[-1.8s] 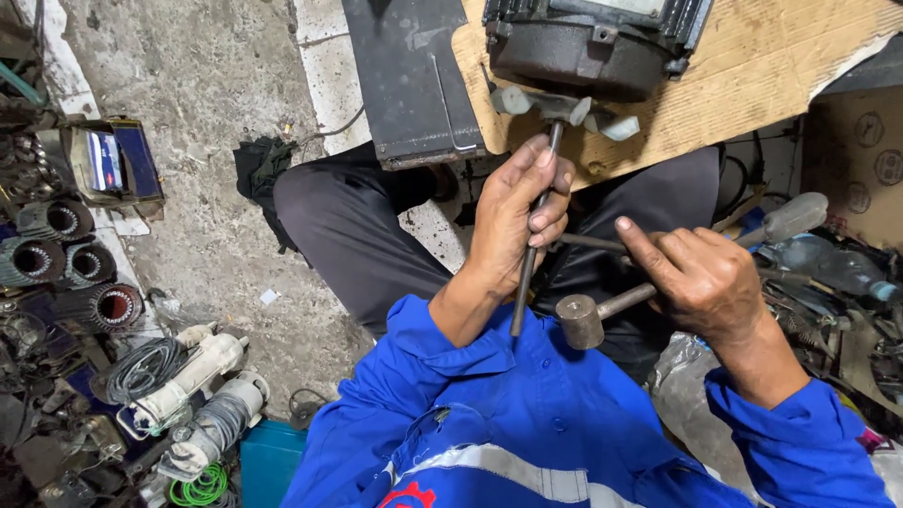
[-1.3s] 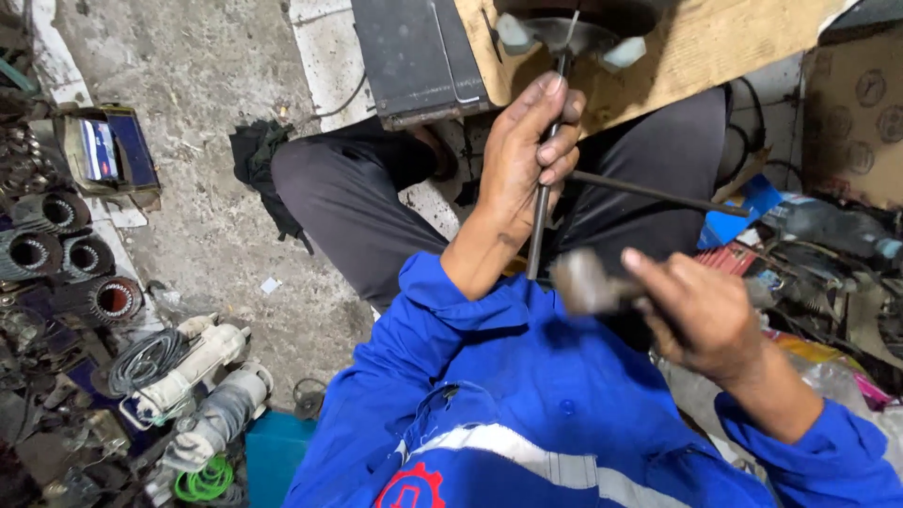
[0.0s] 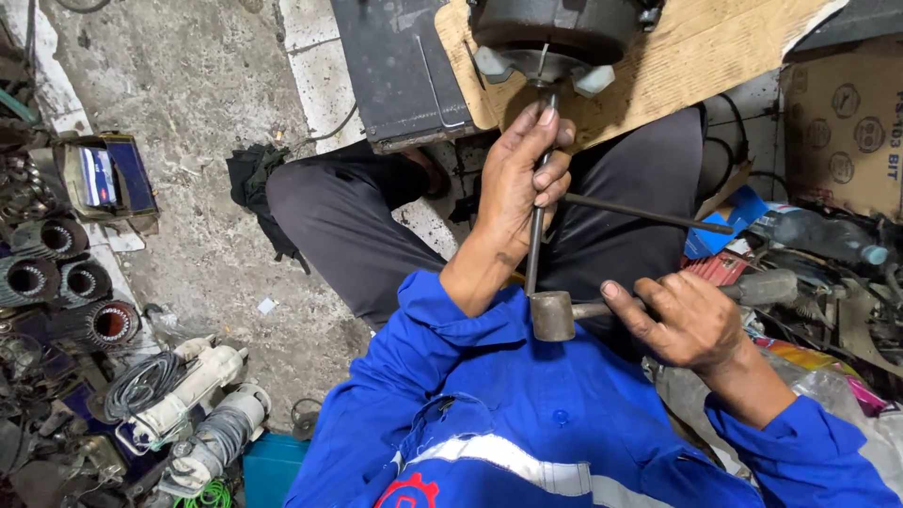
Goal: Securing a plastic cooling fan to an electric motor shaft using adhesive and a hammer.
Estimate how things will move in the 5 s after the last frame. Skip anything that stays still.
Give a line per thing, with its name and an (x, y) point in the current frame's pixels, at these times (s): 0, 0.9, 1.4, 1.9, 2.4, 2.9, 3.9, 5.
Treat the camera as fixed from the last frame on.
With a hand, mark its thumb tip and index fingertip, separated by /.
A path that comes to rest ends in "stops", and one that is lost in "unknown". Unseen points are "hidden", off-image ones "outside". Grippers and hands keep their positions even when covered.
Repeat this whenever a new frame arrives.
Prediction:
metal hammer: (621, 306) (617, 307) (623, 315) (624, 316) (625, 311) (618, 319) (621, 304) (649, 301)
right hand: (630, 289)/(608, 282) (631, 298)/(600, 291) (634, 301)/(604, 295) (635, 295)/(608, 291) (634, 298)/(604, 289) (627, 301)/(597, 295) (633, 294)/(605, 286) (625, 267)/(661, 224)

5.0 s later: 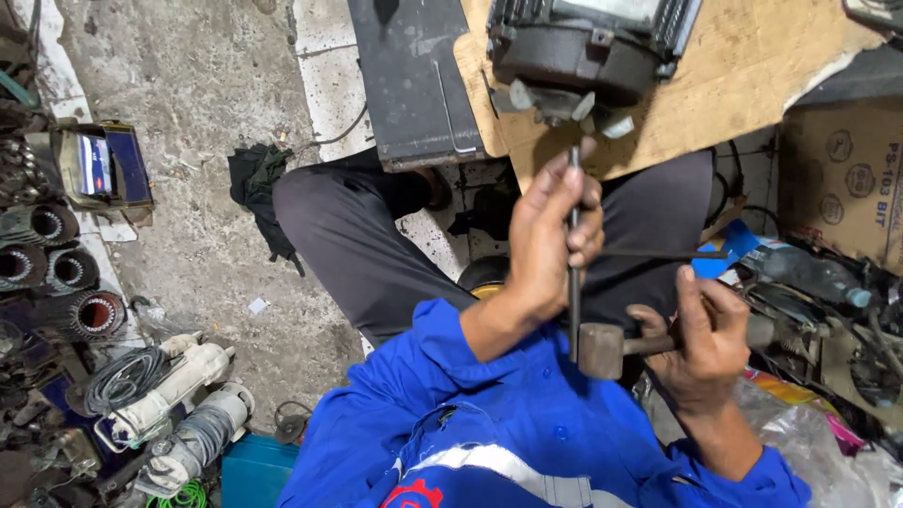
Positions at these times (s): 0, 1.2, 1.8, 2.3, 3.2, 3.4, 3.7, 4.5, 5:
metal hammer: (656, 343) (683, 298) (680, 307) (680, 303) (693, 319) (718, 296) (776, 213) (730, 112) (744, 126)
T-handle socket wrench: (610, 254) (659, 254) (653, 263) (651, 256) (684, 257) (721, 226) (774, 143) (715, 60) (714, 69)
plastic cooling fan: (562, 107) (557, 120) (562, 122) (554, 144) (569, 116) (570, 117) (568, 115) (565, 113) (552, 120)
left hand: (576, 177)/(588, 143) (561, 113)/(554, 111) (562, 119)/(543, 108) (547, 146)/(536, 139) (519, 111)/(502, 94) (527, 126)/(509, 99) (535, 129)/(513, 96) (560, 108)/(531, 79) (554, 104)/(521, 76)
right hand: (634, 304)/(674, 270) (678, 255)/(679, 237) (670, 269)/(678, 248) (673, 261)/(677, 245) (678, 274)/(685, 271) (681, 267)/(697, 259) (749, 198)/(738, 213) (727, 67)/(733, 45) (731, 93)/(735, 57)

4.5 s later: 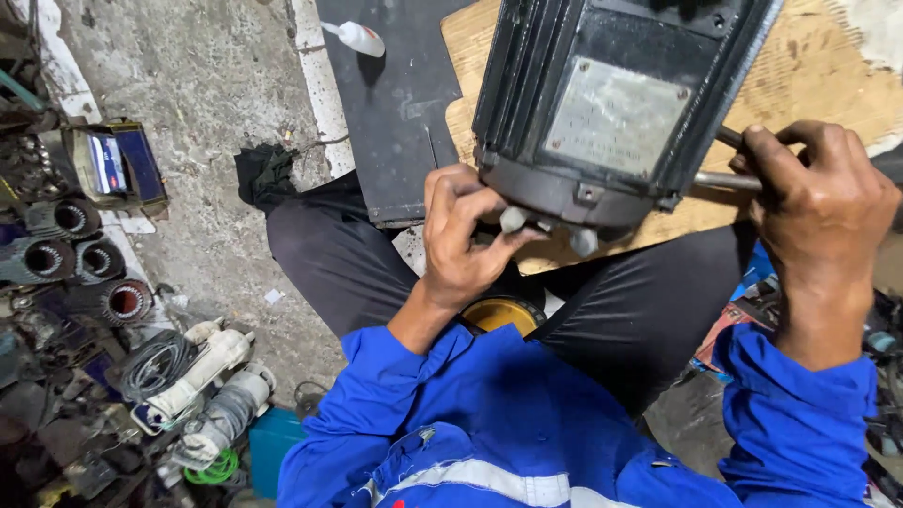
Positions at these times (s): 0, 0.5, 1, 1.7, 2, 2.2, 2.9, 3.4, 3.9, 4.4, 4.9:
metal hammer: (755, 183) (772, 192) (781, 117) (829, 148) (829, 148) (829, 148) (829, 148) (829, 148) (829, 148) (829, 148) (836, 127)
T-handle socket wrench: (736, 141) (740, 136) (781, 166) stops
plastic cooling fan: (547, 229) (532, 234) (532, 235) (546, 224) (551, 224) (546, 225) (530, 221) (542, 223) (540, 226) (543, 226) (543, 245)
left hand: (541, 226)/(507, 200) (538, 211)/(498, 190) (527, 236)/(478, 210) (515, 277)/(514, 261) (516, 277)/(506, 250) (477, 255)/(448, 232) (359, 255)/(352, 221) (465, 256)/(454, 218) (496, 245)/(464, 220) (505, 226)/(488, 208) (520, 208)/(495, 195)
right hand: (752, 148)/(761, 127) (757, 167)/(765, 128) (786, 135)/(801, 107) (588, 285)/(612, 275) (592, 285)/(597, 287) (579, 300)/(610, 289) (590, 292)/(613, 274) (570, 298)/(594, 286) (557, 279)/(588, 271) (644, 256)/(646, 242) (820, 106)/(854, 74)

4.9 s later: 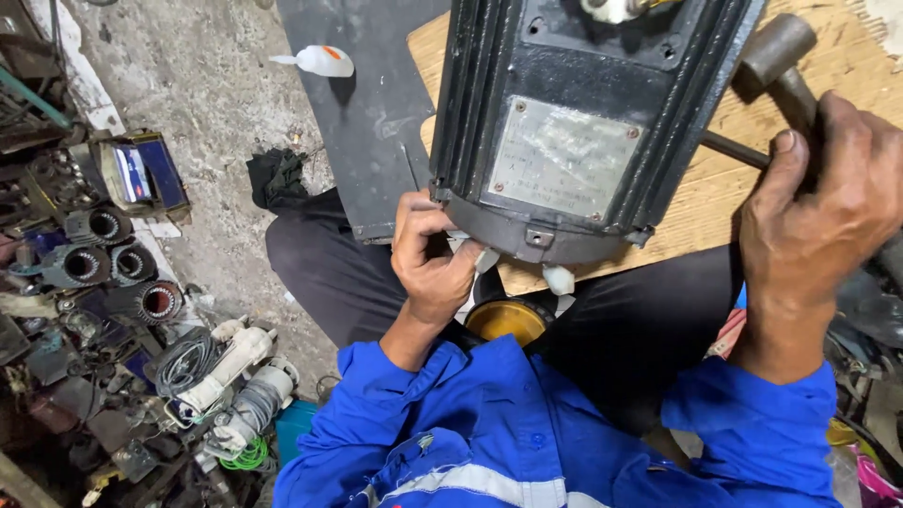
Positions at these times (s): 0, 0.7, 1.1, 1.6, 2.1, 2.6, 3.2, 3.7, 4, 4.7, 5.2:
metal hammer: (825, 141) (828, 166) (824, 169) (788, 219) (794, 247) stops
plastic cooling fan: (519, 268) (522, 247) stops
small white glue bottle: (322, 61) (322, 61) (322, 61) (322, 61) (310, 156) (434, 316) (449, 325) (448, 335) (448, 334) (439, 330) (494, 357)
left hand: (490, 234)/(462, 223) (474, 251)/(450, 239) (465, 285)/(425, 257) (369, 112)/(281, 74) (326, 175)/(283, 142) (434, 336)/(412, 319) (447, 350)/(427, 333) (441, 361)/(423, 341) (438, 361)/(423, 341) (438, 357)/(416, 343) (497, 389)/(494, 353)
right hand: (797, 127)/(829, 94) (791, 159)/(816, 139) (802, 179)/(808, 155) (714, 281)/(744, 257) (667, 311)/(683, 294) (658, 323)/(683, 303) (666, 323)/(686, 304) (665, 324)/(684, 301) (667, 322)/(684, 301) (669, 324)/(682, 305) (493, 393)/(498, 359)

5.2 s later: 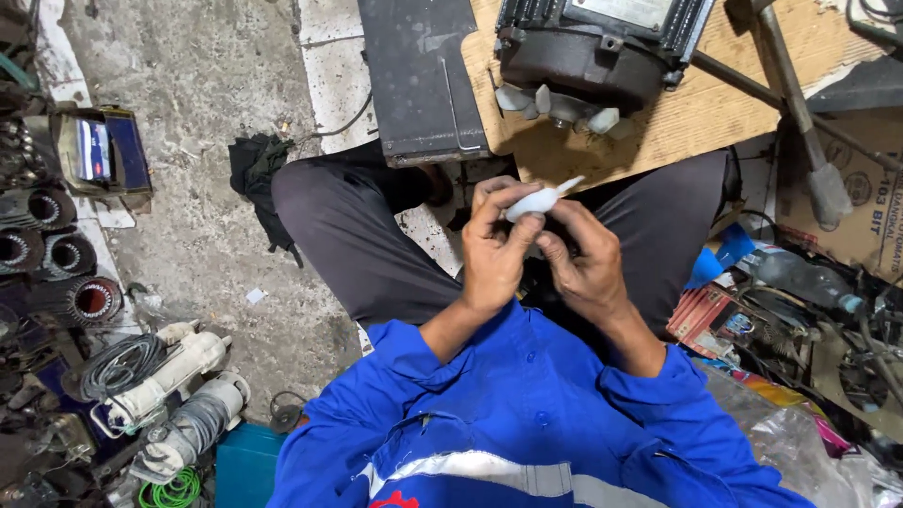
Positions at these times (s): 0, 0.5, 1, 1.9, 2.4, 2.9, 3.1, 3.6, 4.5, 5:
small white glue bottle: (535, 203) (606, 216) (629, 200) (625, 195) (622, 187) (709, 193) (705, 187) (682, 197) (704, 81) (685, 75)
left hand: (546, 217)/(541, 186) (543, 115)/(537, 77) (502, 121)/(501, 103) (518, 109)/(502, 99) (523, 116)/(502, 98) (499, 148)/(496, 141) (563, 165)/(561, 161) (560, 170)/(561, 161) (508, 163)/(511, 151) (519, 159)/(519, 149)
right hand: (536, 234)/(539, 202) (589, 239)/(610, 213) (628, 221)/(641, 197) (621, 210)/(644, 190) (619, 203)/(644, 184) (720, 210)/(724, 185) (707, 210)/(718, 189) (670, 222)/(698, 196) (687, 89)/(718, 74) (674, 96)/(717, 62)

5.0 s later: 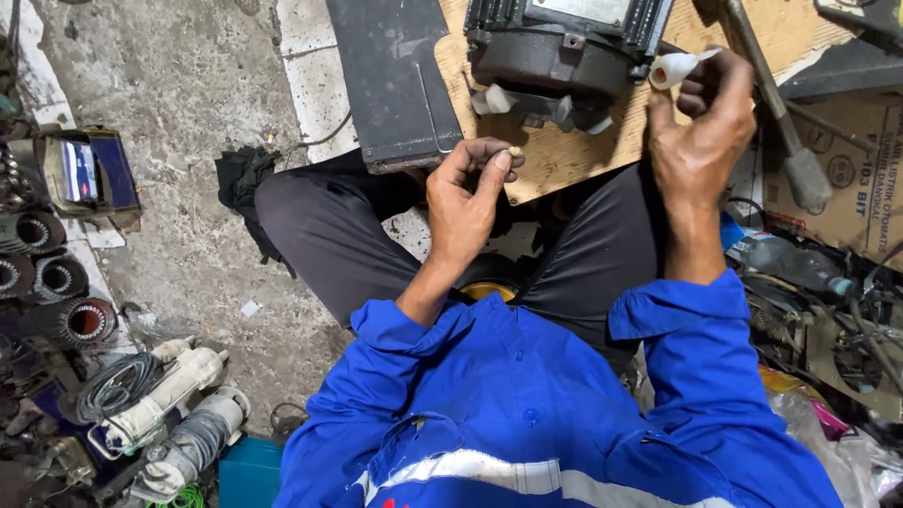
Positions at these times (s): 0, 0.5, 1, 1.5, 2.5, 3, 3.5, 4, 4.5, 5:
small tan scrap: (514, 151) (528, 175) (528, 192) (451, 130) (441, 95) (441, 95) (441, 95) (441, 95) hidden hidden
thin tan sliver: hidden hidden hidden (566, 156) (553, 168) (542, 130) (542, 122) (538, 124) (543, 125) (546, 121)
left hand: (508, 160)/(508, 149) (521, 176)/(524, 165) (523, 188)/(528, 178) (437, 143)/(446, 127) (542, 169)/(548, 163) (524, 135)/(514, 137) (531, 124)/(518, 131) (521, 130)/(495, 128) (526, 136)/(439, 74) (534, 128)/(461, 59)
right hand: (662, 90)/(705, 55) (538, 171)/(570, 139) (543, 181)/(557, 166) (579, 155)/(620, 140) (555, 168)/(585, 146) (565, 125)/(572, 121) (545, 117)/(568, 121) (550, 121)/(568, 124) (552, 135)/(584, 125) (550, 130)/(586, 122)

